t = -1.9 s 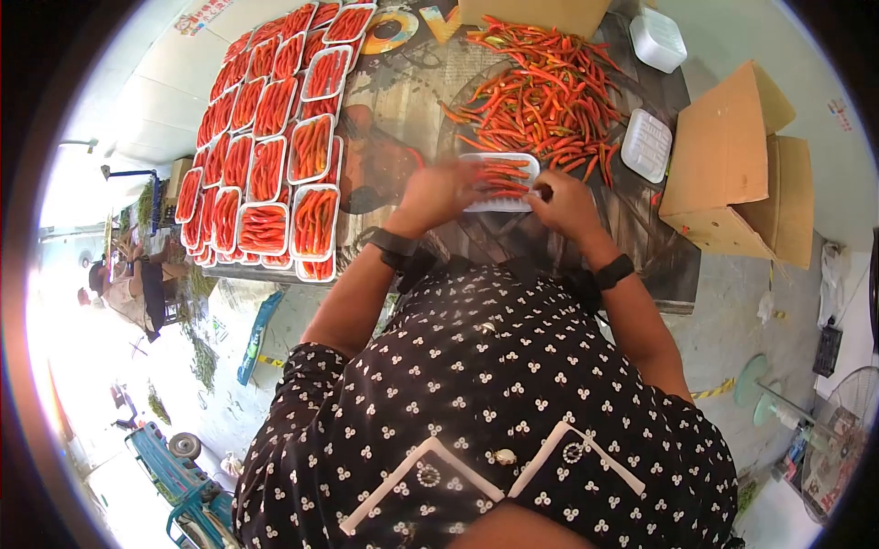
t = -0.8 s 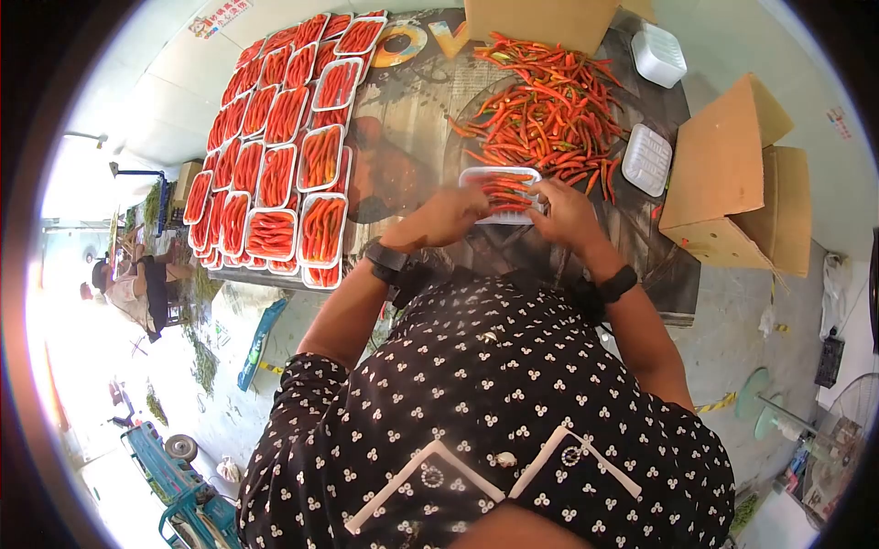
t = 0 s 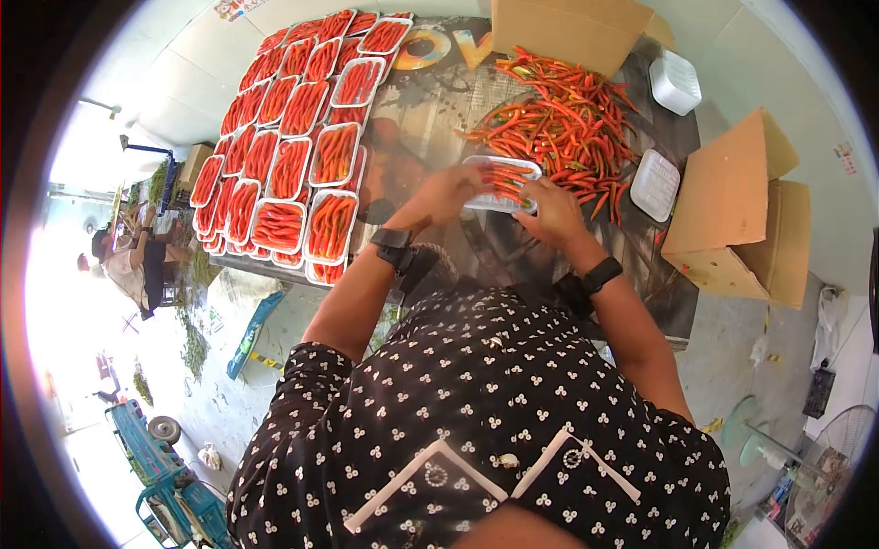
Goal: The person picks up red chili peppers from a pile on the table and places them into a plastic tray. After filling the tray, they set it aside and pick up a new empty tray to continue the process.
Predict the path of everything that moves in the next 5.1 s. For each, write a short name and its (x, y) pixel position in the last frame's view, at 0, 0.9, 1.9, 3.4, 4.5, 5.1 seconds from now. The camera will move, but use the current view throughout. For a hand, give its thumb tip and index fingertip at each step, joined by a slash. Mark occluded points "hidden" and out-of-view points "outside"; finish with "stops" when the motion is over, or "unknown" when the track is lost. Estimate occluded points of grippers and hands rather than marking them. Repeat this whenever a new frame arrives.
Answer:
right hand: (518, 214)/(524, 193) (500, 199)/(504, 200) (537, 196)/(536, 192) (512, 199)/(516, 197) (523, 204)/(526, 207) (604, 213)/(613, 208)

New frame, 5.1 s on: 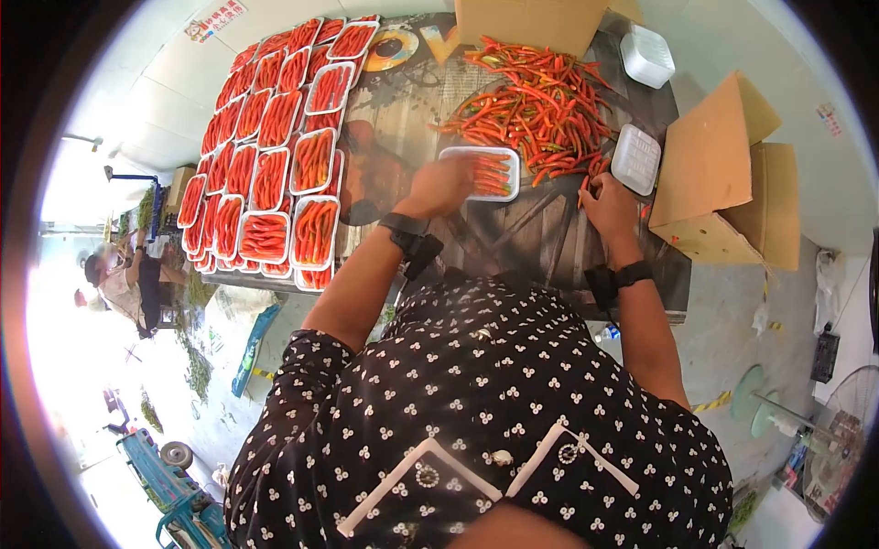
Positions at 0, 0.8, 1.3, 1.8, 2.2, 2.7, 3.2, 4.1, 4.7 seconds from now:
red chili pepper: (584, 189) (543, 163) (478, 156) (480, 154) (486, 156) hidden hidden hidden hidden
left hand: (470, 185)/(469, 175) (470, 184)/(469, 172) (458, 160)/(457, 158) (450, 141)/(451, 132) (471, 155)/(469, 147) (471, 151)/(474, 146) (457, 150)/(465, 143) (467, 156)/(470, 150) (460, 163)/(459, 156)
right hand: (586, 192)/(595, 186) (548, 168)/(547, 140) (486, 159)/(484, 153) (497, 166)/(496, 157) (505, 166)/(505, 156) (501, 168)/(493, 156) (500, 167)/(488, 145) (501, 167)/(487, 153) (603, 187)/(598, 172)

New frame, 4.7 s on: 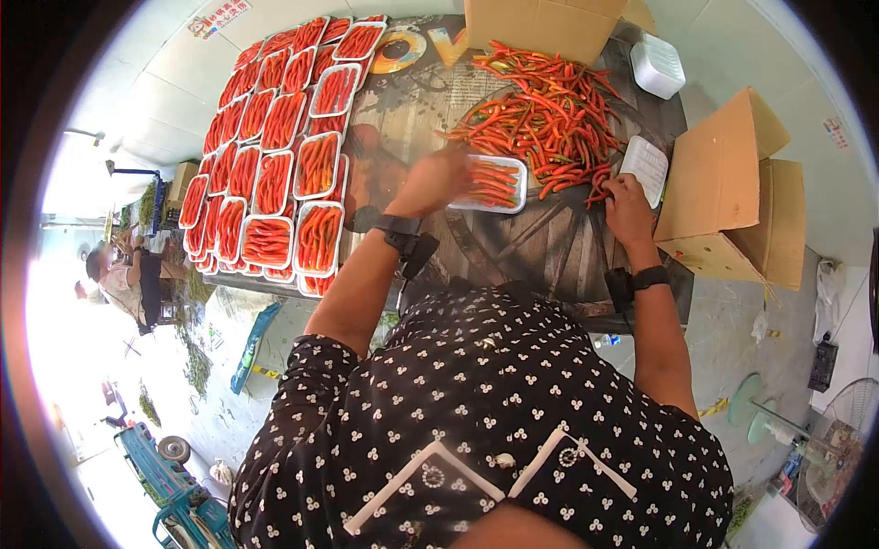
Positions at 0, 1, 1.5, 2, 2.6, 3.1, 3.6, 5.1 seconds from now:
red chili pepper: (599, 196) (505, 169) (495, 162) (494, 166) hidden hidden hidden hidden
red chili pepper: hidden (595, 189) (595, 189) (595, 189) (595, 189) (597, 185) (492, 175) (487, 166)
left hand: (468, 173)/(467, 166) (494, 179)/(504, 170) (474, 161)/(477, 152) (475, 167)/(477, 160) (477, 166)/(483, 155) (476, 170)/(471, 166) (486, 181)/(494, 168) (469, 172)/(477, 166)
right hand: (610, 199)/(605, 184) (514, 177)/(510, 172) (514, 171)/(512, 163) (510, 175)/(510, 165) (515, 173)/(516, 169) (591, 191)/(600, 185) (504, 180)/(501, 172) (503, 175)/(493, 162)

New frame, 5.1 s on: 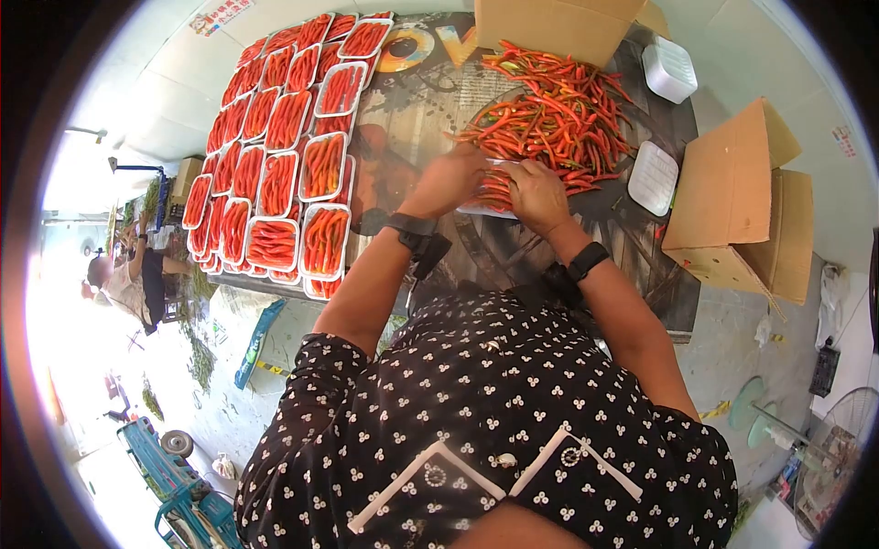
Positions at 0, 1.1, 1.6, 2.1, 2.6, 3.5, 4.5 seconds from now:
red chili pepper: hidden (543, 201) (559, 201) (504, 177) (494, 175) (495, 173) hidden
left hand: (478, 177)/(487, 171) (485, 188)/(485, 179) (497, 181)/(503, 166) (487, 183)/(491, 172) (474, 177)/(471, 168) (479, 170)/(477, 168) (479, 179)/(481, 172)
right hand: (513, 180)/(503, 167) (549, 209)/(550, 201) (565, 197)/(564, 189) (513, 189)/(515, 175) (513, 186)/(512, 179) (513, 183)/(515, 174) (507, 185)/(506, 177)

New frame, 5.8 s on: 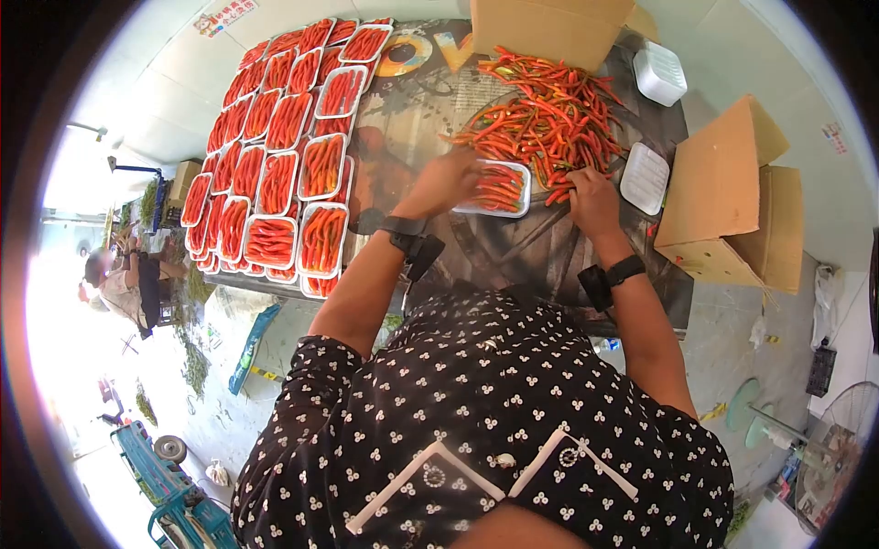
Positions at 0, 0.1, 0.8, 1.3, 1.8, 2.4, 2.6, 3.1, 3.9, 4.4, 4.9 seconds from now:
red chili pepper: (558, 194) (557, 195) (500, 181) (491, 179) (488, 181) hidden hidden hidden hidden hidden hidden
red chili pepper: hidden hidden (582, 198) (582, 198) (582, 198) (582, 198) (582, 198) (571, 204) (514, 187) (504, 186) hidden
left hand: (473, 176)/(475, 169) (470, 178)/(471, 170) (490, 193)/(489, 182) (463, 183)/(459, 175) (474, 185)/(470, 175) (474, 182)/(472, 176) (472, 180)/(471, 173) (471, 182)/(469, 174) (501, 205)/(510, 194) (482, 192)/(488, 176) (474, 180)/(478, 166)
right hand: (573, 189)/(570, 178) (573, 191)/(570, 178) (493, 189)/(492, 178) (513, 184)/(508, 176) (505, 184)/(505, 176) (500, 184)/(505, 173) (500, 183)/(505, 172) (579, 208)/(575, 197) (518, 192)/(514, 181) (526, 204)/(523, 196) (516, 195)/(516, 186)

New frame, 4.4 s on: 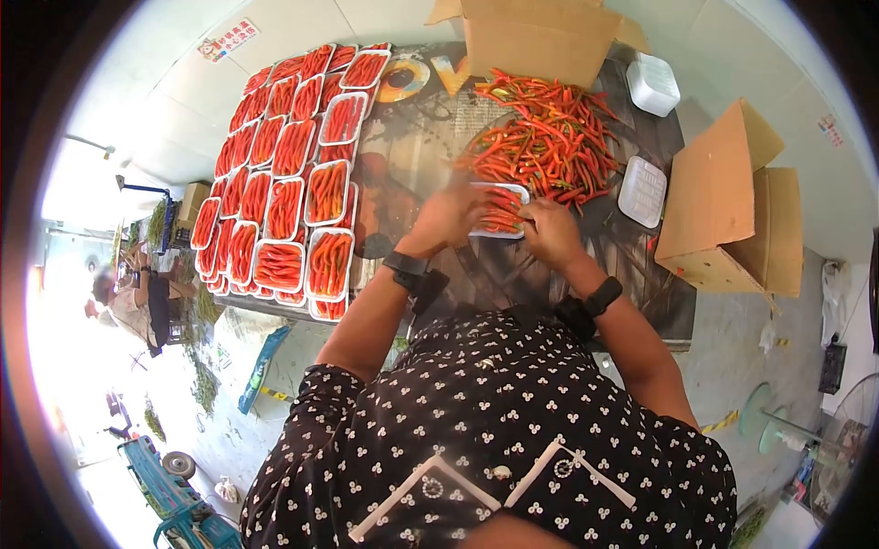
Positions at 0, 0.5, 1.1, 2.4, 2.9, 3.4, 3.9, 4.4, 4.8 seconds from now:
red chili pepper: hidden hidden hidden (550, 214) (492, 208) (493, 203) (484, 204) hidden hidden
left hand: (482, 215)/(487, 199) (474, 204)/(477, 190) (481, 205)/(487, 196) (469, 210)/(475, 196) (482, 217)/(489, 198) (465, 205)/(464, 199) stops
right hand: (525, 225)/(522, 217) (516, 216)/(515, 208) (514, 212)/(516, 206) (556, 219)/(553, 213) (495, 212)/(491, 205) (521, 207)/(514, 201) (507, 211)/(498, 201) stops

